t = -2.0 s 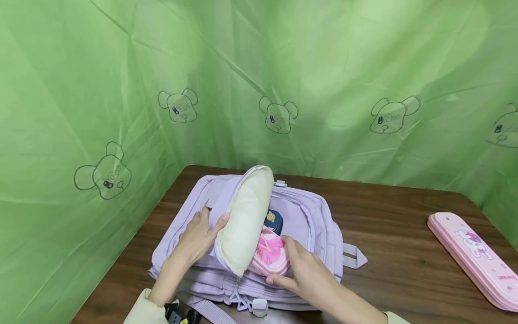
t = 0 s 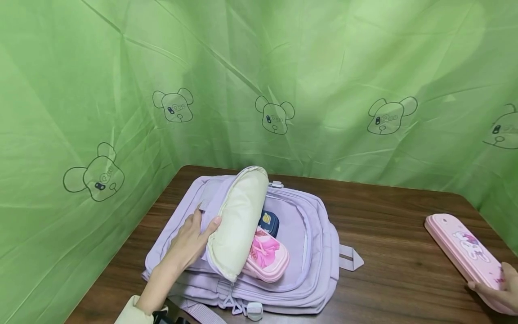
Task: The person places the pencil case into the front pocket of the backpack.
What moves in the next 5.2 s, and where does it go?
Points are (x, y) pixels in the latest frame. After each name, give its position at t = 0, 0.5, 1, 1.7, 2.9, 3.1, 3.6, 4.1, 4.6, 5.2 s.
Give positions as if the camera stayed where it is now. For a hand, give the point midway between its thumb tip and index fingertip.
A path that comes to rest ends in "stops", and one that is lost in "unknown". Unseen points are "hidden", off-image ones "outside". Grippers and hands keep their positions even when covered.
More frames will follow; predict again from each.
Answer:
pink bunny pencil case: (466, 254) (462, 251) (383, 225) (311, 237) (295, 225) (291, 225) (288, 222) (285, 220) (280, 216) (279, 214)
left hand: (204, 213) (204, 213) (204, 213) (204, 213) (207, 214) (208, 214) (202, 208) (213, 209) stops

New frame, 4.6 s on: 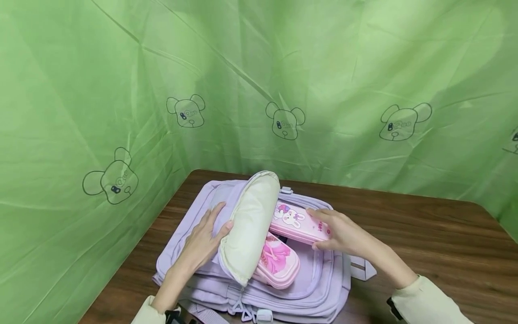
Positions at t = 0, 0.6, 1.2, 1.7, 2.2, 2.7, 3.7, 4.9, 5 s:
pink bunny pencil case: (291, 222) (290, 220) (294, 221) (294, 221) (290, 219) (289, 219) (291, 220) (284, 213) (284, 213)
pink pencil case with bright pink dress print: (277, 261) (277, 261) (277, 261) (277, 261) (277, 261) (277, 261) (277, 261) (280, 245) (281, 246)
right hand: (310, 229) (303, 226) (324, 230) (325, 229) (312, 226) (307, 223) (320, 251) (300, 242) (300, 241)

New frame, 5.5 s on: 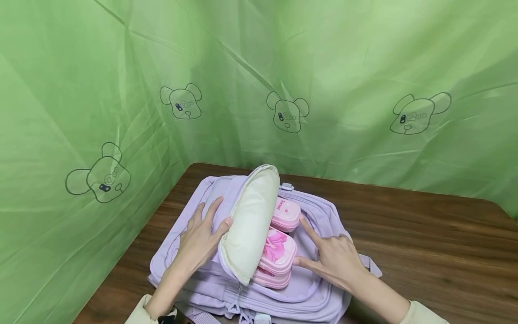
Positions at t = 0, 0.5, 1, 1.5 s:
pink pencil case with bright pink dress print: (277, 249) (286, 259) (286, 259) hidden
left hand: (223, 209) (228, 208) (283, 222) (304, 235)
right hand: (296, 240) (326, 237) (384, 256) (393, 265)

